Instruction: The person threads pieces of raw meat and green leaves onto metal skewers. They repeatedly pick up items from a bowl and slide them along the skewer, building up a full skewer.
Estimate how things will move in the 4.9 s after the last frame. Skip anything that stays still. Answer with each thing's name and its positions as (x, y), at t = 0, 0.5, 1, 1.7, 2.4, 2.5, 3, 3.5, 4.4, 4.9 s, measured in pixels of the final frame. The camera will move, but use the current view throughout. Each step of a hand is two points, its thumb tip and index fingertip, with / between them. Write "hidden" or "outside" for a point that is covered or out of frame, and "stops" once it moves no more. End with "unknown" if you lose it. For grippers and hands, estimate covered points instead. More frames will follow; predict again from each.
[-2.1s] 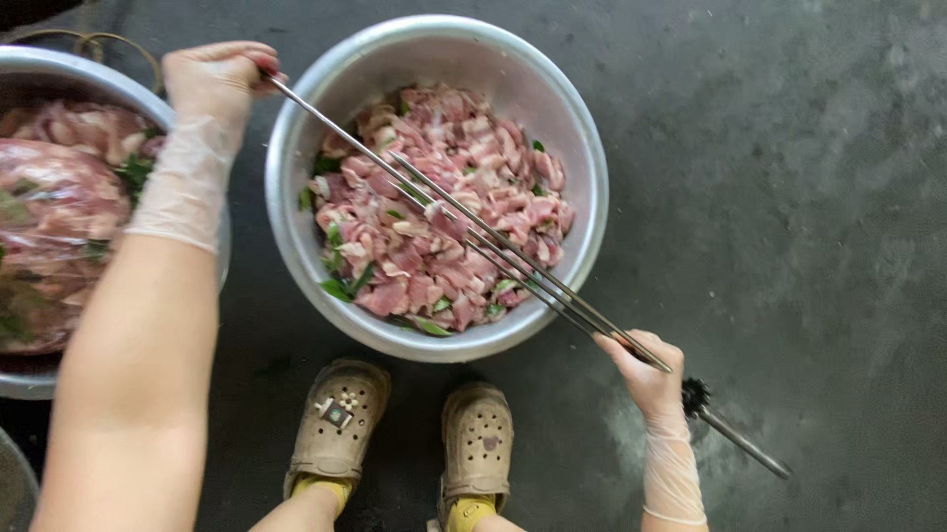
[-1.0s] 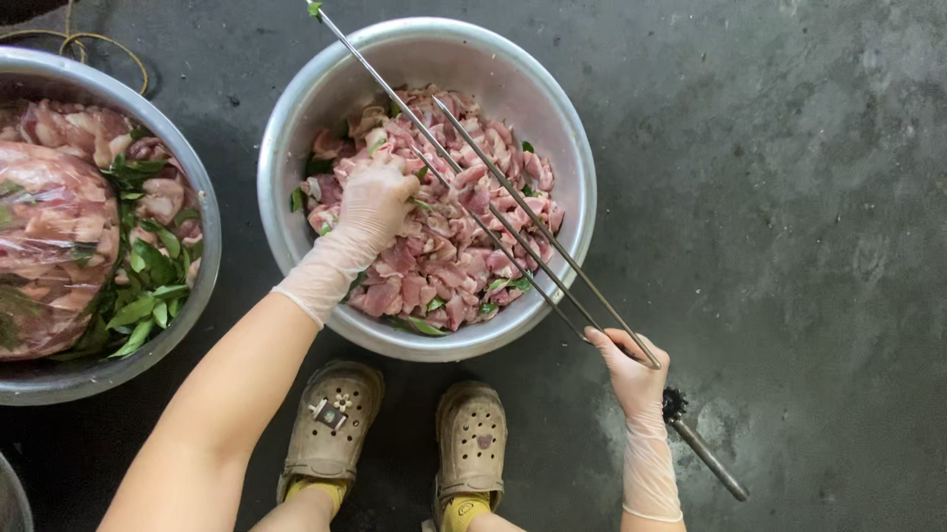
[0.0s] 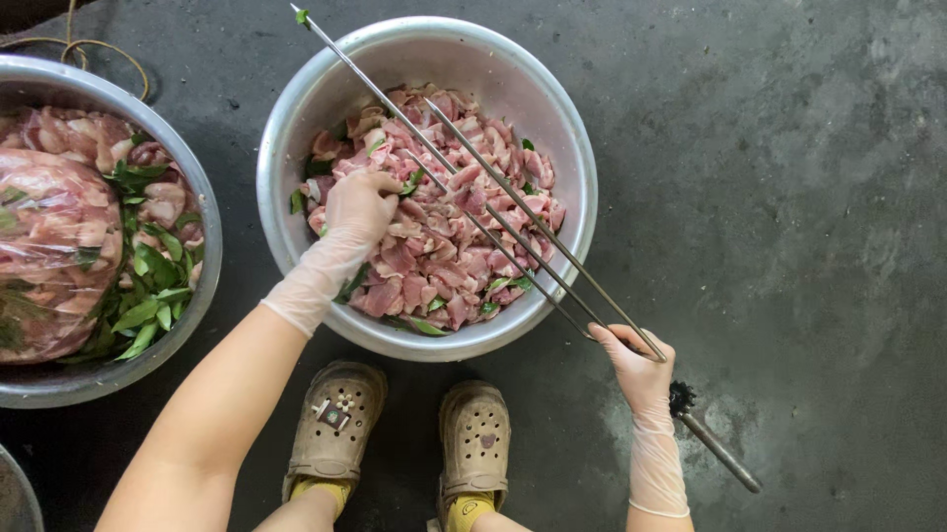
three-pronged metal skewer: (530, 251) (527, 250) (528, 248) (528, 254) (523, 272) (526, 274) (492, 263) (488, 243) (521, 266) (509, 251)
dark green leaf: hidden hidden (382, 178) (354, 168) (251, 80) (258, 89) (308, 113) (356, 136) (366, 157) (375, 112)
left hand: (393, 196)/(396, 189) (340, 188)/(339, 180) (375, 179)/(374, 156) (346, 179)/(349, 168) (246, 83)/(252, 71) (245, 87)/(257, 75) (314, 128)/(329, 125) (355, 156)/(347, 120) (242, 68)/(252, 77) (351, 115)/(357, 105)

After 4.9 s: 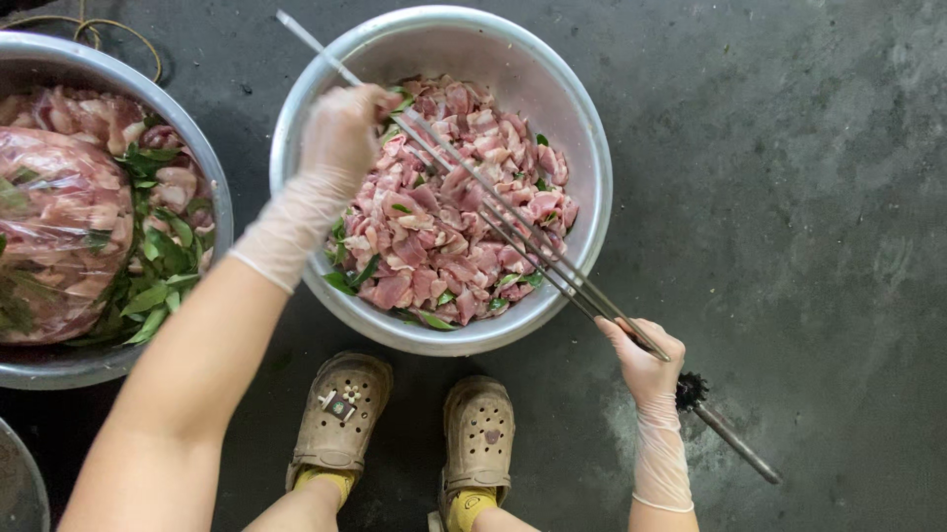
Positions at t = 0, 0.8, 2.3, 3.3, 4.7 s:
three-pronged metal skewer: (530, 248) (540, 239) (519, 264) (519, 260) (462, 209)
dark green leaf: (401, 103) (428, 108) (388, 129) (394, 145) hidden
dark pink meat piece: (374, 119) (408, 101) (371, 118) (373, 144) hidden
left hand: (379, 106)/(385, 96) (378, 170)/(372, 162) (362, 106)/(373, 90) (252, 42)/(252, 22) (495, 211)/(503, 225)
right hand: (606, 324)/(619, 317) (616, 336)/(624, 331) (589, 342)/(598, 336) (601, 346)/(609, 338) (526, 288)/(540, 244)

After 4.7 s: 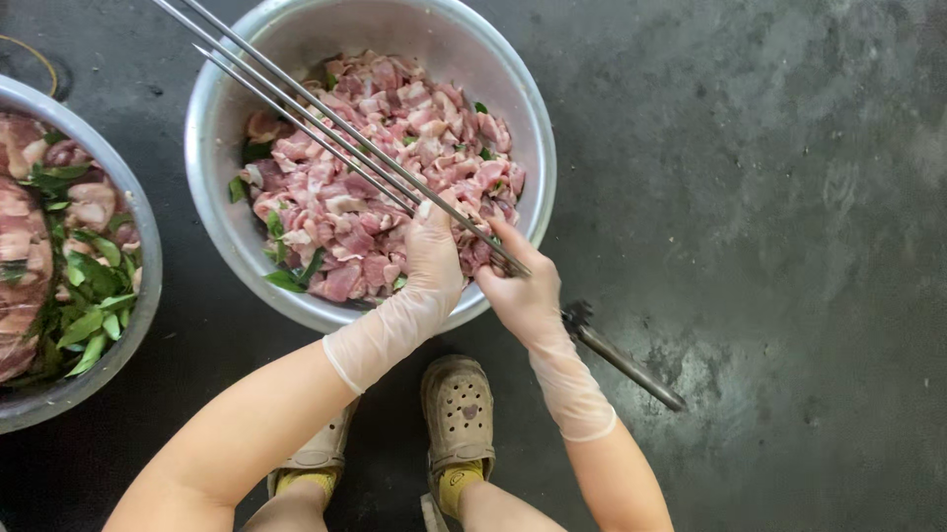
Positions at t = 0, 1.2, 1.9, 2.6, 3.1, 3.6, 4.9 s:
three-pronged metal skewer: (407, 192) (483, 216) (498, 250) (466, 236) (493, 232) (493, 247) (486, 209)
pale fatty meat piece: hidden (543, 275) (554, 290) (536, 287) (559, 286) (558, 288) (547, 271)
pink meat strip: hidden (351, 190) (199, 81) (251, 93) (255, 81) (257, 98) (347, 80)
left hand: (441, 190)/(452, 204) (328, 191)/(341, 190) (199, 86)/(191, 60) (243, 109)/(240, 75) (220, 100)/(228, 102) (173, 49)/(186, 57) (320, 269)/(318, 266)
right hand: (484, 265)/(492, 219) (573, 305)/(575, 285) (589, 316)/(589, 295) (574, 312)/(571, 305) (589, 312)/(589, 309) (590, 313)/(588, 308) (575, 301)/(574, 297)

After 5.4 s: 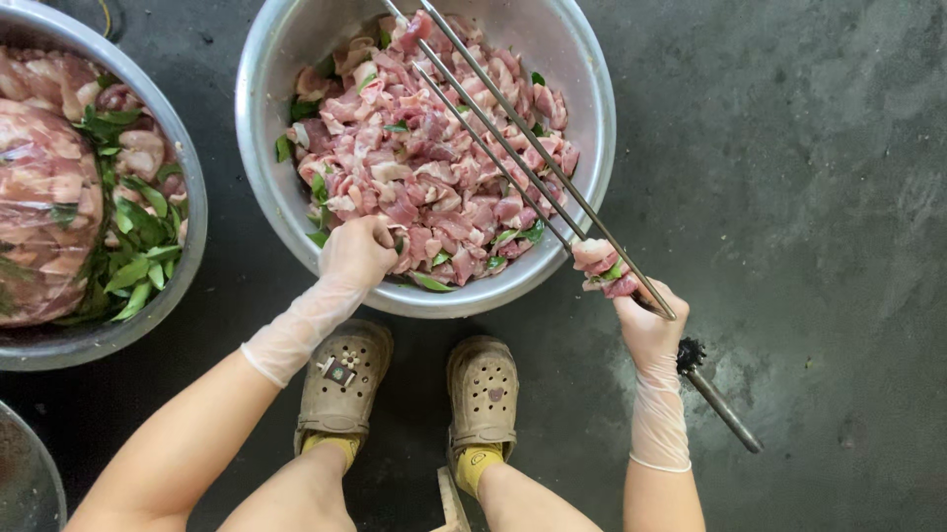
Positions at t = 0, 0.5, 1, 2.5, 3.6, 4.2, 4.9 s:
three-pronged metal skewer: (536, 182) (529, 180) (531, 193) (525, 233) (517, 191) (520, 198) (515, 218)
dark green leaf: (614, 272) (611, 271) (612, 278) (610, 291) (605, 278) stops
dark pink meat piece: (623, 285) (619, 286) (621, 291) (616, 307) (614, 293) stops
pale fatty meat piece: (593, 256) (590, 256) (590, 263) (585, 281) (584, 263) (587, 263) (583, 271)
pink meat strip: (414, 30) (408, 30) (406, 50) hidden hidden hidden hidden
light pink meat piece: hidden hidden (313, 102) outside hidden hidden hidden
pink meat slice: hidden hidden hidden hidden hidden (378, 156) (214, 1)
left hand: (396, 245)/(384, 239) (358, 227)/(354, 209) (297, 103)/(313, 94) outside (402, 194)/(407, 187) (364, 162)/(364, 160) outside

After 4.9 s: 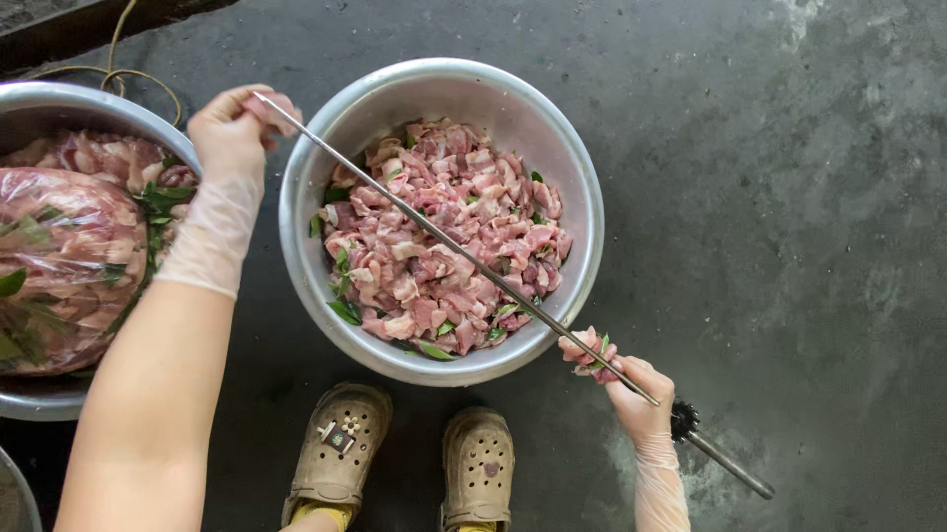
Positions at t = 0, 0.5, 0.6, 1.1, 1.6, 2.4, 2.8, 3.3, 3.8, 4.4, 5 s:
three-pronged metal skewer: (515, 294) (517, 293) (519, 296) (516, 297) (495, 276) (503, 253) (512, 258) (515, 262) (511, 254) (520, 294) (506, 292)
pink meat slice: (275, 112) (260, 91) (257, 96) (263, 101) (358, 158) hidden hidden hidden hidden hidden hidden
pink and white meat piece: hidden hidden hidden hidden hidden hidden hidden (387, 256) (369, 211) (255, 97) (262, 99)
left hand: (266, 98)/(273, 91) (253, 78)/(267, 81) (256, 85)/(263, 84) (256, 89)/(270, 87) (351, 167)/(366, 163) (418, 272)/(409, 272) (401, 270)/(400, 248) (381, 276)/(377, 258) (361, 211)/(369, 209) (267, 101)/(262, 90) (269, 95)/(269, 87)

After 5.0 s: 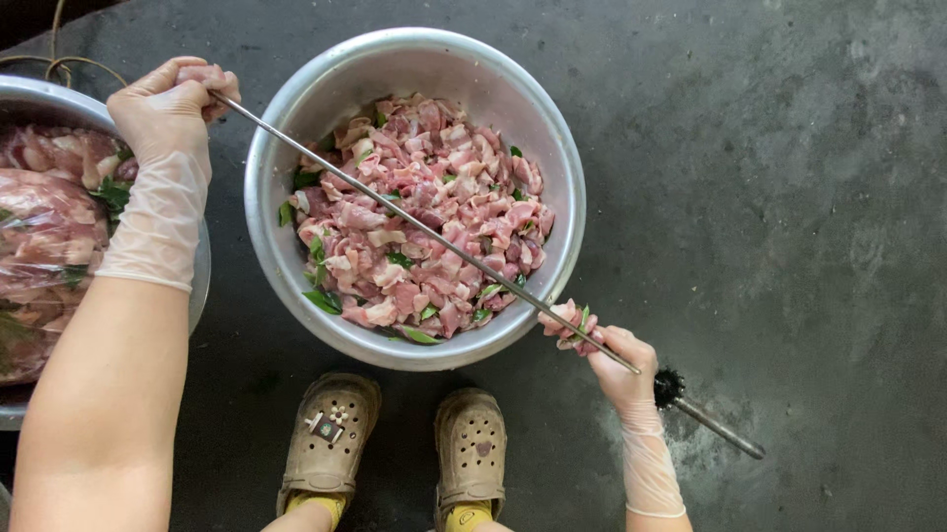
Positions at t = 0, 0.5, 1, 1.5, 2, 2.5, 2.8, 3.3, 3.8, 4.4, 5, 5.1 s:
three-pronged metal skewer: (488, 272) (487, 276) (471, 271) (469, 232) (460, 200) (471, 210) (513, 211) (503, 223) (500, 219) (503, 224) (506, 229) (506, 231)
dark green leaf: (580, 328) (580, 331) (590, 347) (532, 306) (513, 263) (515, 270) (556, 280) (556, 282) (559, 287) stops
dark pink meat piece: (587, 343) (587, 346) (599, 361) (540, 321) (519, 284) (529, 282) (569, 294) (568, 295) (570, 300) stops
pale fatty meat piece: (559, 318) (558, 323) (563, 336) (510, 286) hidden hidden hidden hidden hidden hidden hidden hidden
pink and white meat piece: (210, 81) (208, 89) (181, 69) (423, 173) (487, 233) hidden hidden hidden hidden hidden hidden hidden
left hand: (217, 76)/(216, 67) (187, 73)/(187, 87) (147, 47)/(164, 76) (402, 140)/(418, 159) (458, 197)/(476, 199) (469, 232)/(479, 233) (424, 309)/(457, 303) (387, 229)/(375, 180) (432, 255)/(438, 253) (409, 240)/(412, 249) (329, 208)/(346, 192) (343, 199)/(348, 189)
right hand: (591, 342)/(587, 336) (591, 346)/(584, 343) (598, 361)/(595, 353) (532, 322)/(528, 311) (516, 291)/(519, 257) (528, 290)/(541, 250) (567, 300)/(577, 273) (566, 301)/(572, 278) (566, 302)/(572, 283) stops

